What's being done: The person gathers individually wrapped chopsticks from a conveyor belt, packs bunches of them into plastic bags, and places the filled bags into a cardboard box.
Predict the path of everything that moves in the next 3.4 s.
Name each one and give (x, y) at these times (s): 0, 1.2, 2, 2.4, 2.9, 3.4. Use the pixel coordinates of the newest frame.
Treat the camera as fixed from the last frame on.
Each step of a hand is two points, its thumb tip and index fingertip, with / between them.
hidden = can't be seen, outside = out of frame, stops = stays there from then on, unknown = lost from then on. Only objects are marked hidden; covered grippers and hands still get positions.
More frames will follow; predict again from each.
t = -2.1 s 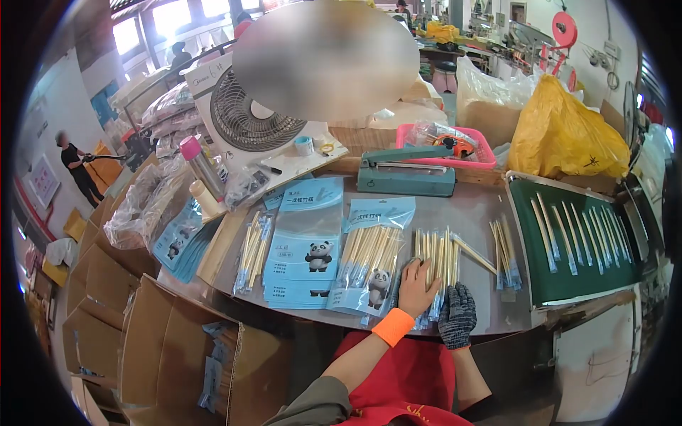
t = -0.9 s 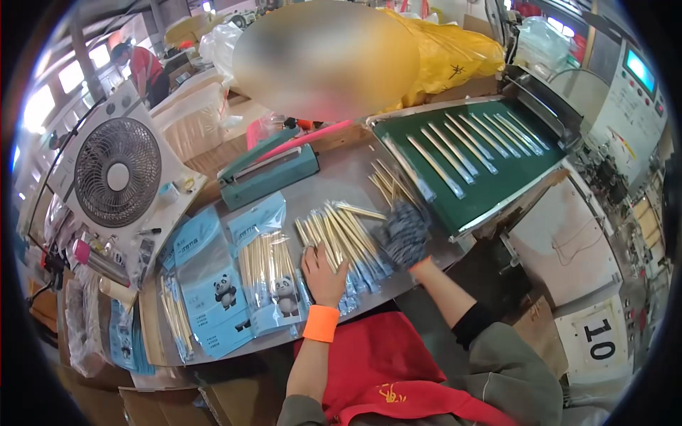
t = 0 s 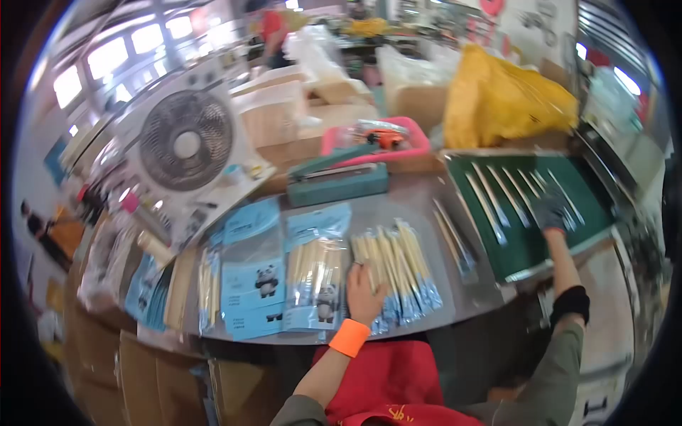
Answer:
bunch of wrapped chopsticks: (396, 275) (395, 277) (369, 367) (371, 375) stops
left hand: (384, 283)/(365, 262) (373, 260)/(373, 257) (371, 356)/(358, 333) (384, 363)/(371, 338) (254, 294)/(251, 285) (254, 284)/(252, 280)
right hand: (542, 198)/(545, 195) (402, 241)/(416, 228) (372, 357)/(385, 328) (365, 355)/(364, 321) (372, 352)/(366, 339) (374, 351)/(369, 338)

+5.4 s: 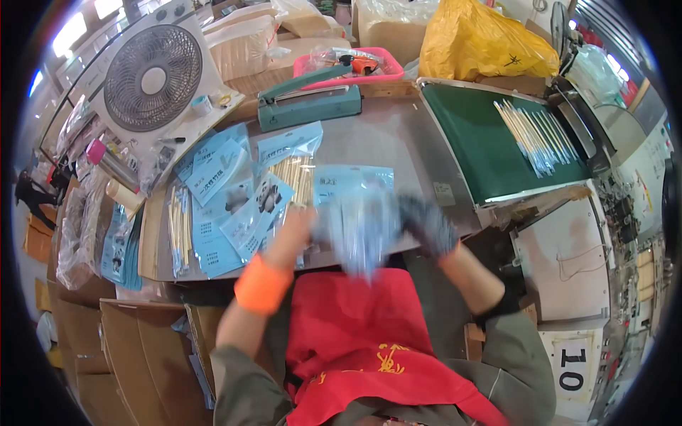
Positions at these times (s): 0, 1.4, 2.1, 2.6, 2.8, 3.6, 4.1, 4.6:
blue panda plastic bag: (357, 213) (322, 154) (178, 262) (187, 388) hidden hidden hidden hidden
blue panda bag full of chopsticks: (290, 173) (356, 105) (122, 137) (188, 352) hidden hidden hidden hidden
bunch of wrapped chopsticks: (535, 136) (535, 136) (535, 136) (535, 136) (535, 136) (535, 136) (338, 146) (316, 191)
left hand: (333, 233)/(323, 238) (305, 96)/(308, 89) (70, 261)/(59, 246) (199, 375)/(199, 374) (204, 374)/(204, 370) (403, 209)/(432, 185) (361, 186)/(342, 169) (342, 203)/(316, 182)
right hand: (390, 216)/(383, 203) (369, 142)/(383, 98) (175, 143)/(146, 103) (240, 258)/(239, 255) (310, 261)/(305, 262) (434, 180)/(440, 159) (365, 204)/(365, 180) (395, 152)/(413, 135)

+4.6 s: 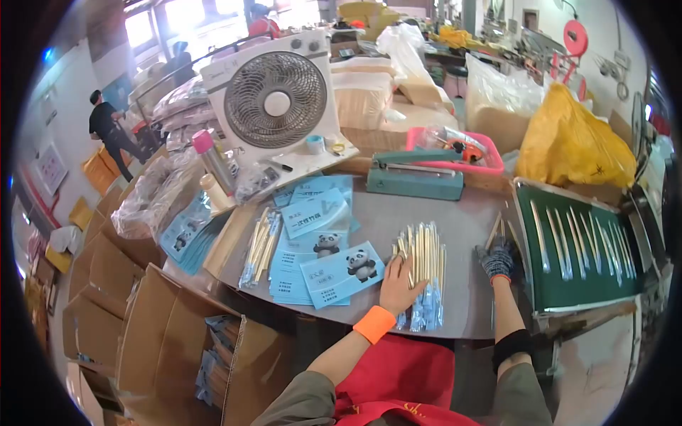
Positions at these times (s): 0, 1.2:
bunch of wrapped chopsticks: (423, 275) (435, 280)
left hand: (424, 281)/(408, 257) (436, 285)/(426, 260)
right hand: (481, 247)/(500, 235) (499, 258)/(514, 249)

